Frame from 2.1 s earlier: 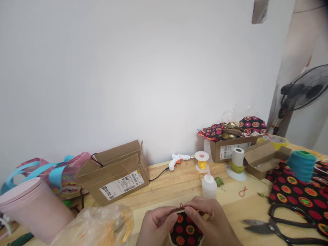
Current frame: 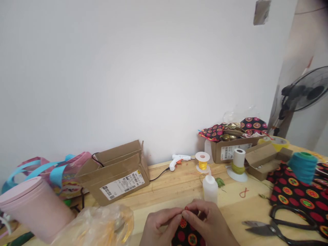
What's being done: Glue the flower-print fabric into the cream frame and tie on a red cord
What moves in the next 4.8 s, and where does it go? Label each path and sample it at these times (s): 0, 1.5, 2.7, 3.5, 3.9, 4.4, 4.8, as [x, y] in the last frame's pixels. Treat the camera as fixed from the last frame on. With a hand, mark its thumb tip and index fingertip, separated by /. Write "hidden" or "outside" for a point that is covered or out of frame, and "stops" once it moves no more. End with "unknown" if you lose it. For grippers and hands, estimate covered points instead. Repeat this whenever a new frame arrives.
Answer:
cream frame with flower-print fabric: [187, 234] [180, 225] stops
left hand: [182, 215]/[188, 211] [171, 204]/[173, 200] [152, 195]/[150, 217] [158, 195]/[158, 207] [149, 194]/[151, 216] [154, 195]/[151, 194] [159, 200]/[152, 187]
right hand: [183, 211]/[181, 215] [186, 203]/[183, 222] [186, 203]/[183, 220] [185, 205]/[181, 222] [186, 205]/[183, 224] stops

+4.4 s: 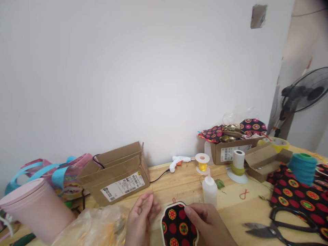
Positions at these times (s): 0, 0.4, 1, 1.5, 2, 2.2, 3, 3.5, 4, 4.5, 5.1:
cream frame with flower-print fabric: [179, 227] [179, 227] [180, 221] [183, 225] [184, 230] [184, 231] [183, 234] stops
left hand: [154, 196]/[151, 196] [159, 201]/[152, 189] [168, 202]/[172, 199] [173, 208]/[179, 203] [175, 212]/[180, 205] [175, 214]/[182, 209] [175, 214]/[179, 212] [174, 213]/[178, 215] [173, 212]/[178, 213] [175, 213]/[178, 212] [179, 218]/[182, 215]
right hand: [184, 207]/[182, 226] [184, 208]/[181, 226] [186, 203]/[177, 212] [187, 203]/[179, 212] [186, 206]/[184, 222] [185, 207]/[183, 221] [184, 209]/[183, 226] [182, 211]/[181, 223] [182, 210]/[180, 223] [183, 211]/[184, 230] [182, 212]/[181, 228]

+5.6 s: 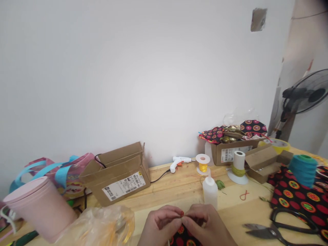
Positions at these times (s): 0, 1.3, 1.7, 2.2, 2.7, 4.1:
left hand: [181, 221]/[183, 219] [178, 215]/[181, 219] [177, 214]/[181, 215] [174, 210]/[179, 217] [176, 213]/[180, 217] [177, 215]/[180, 213]
right hand: [182, 217]/[182, 230] [182, 213]/[180, 224] [182, 212]/[181, 224] [183, 210]/[187, 230] [183, 210]/[186, 230] [184, 210]/[191, 232]

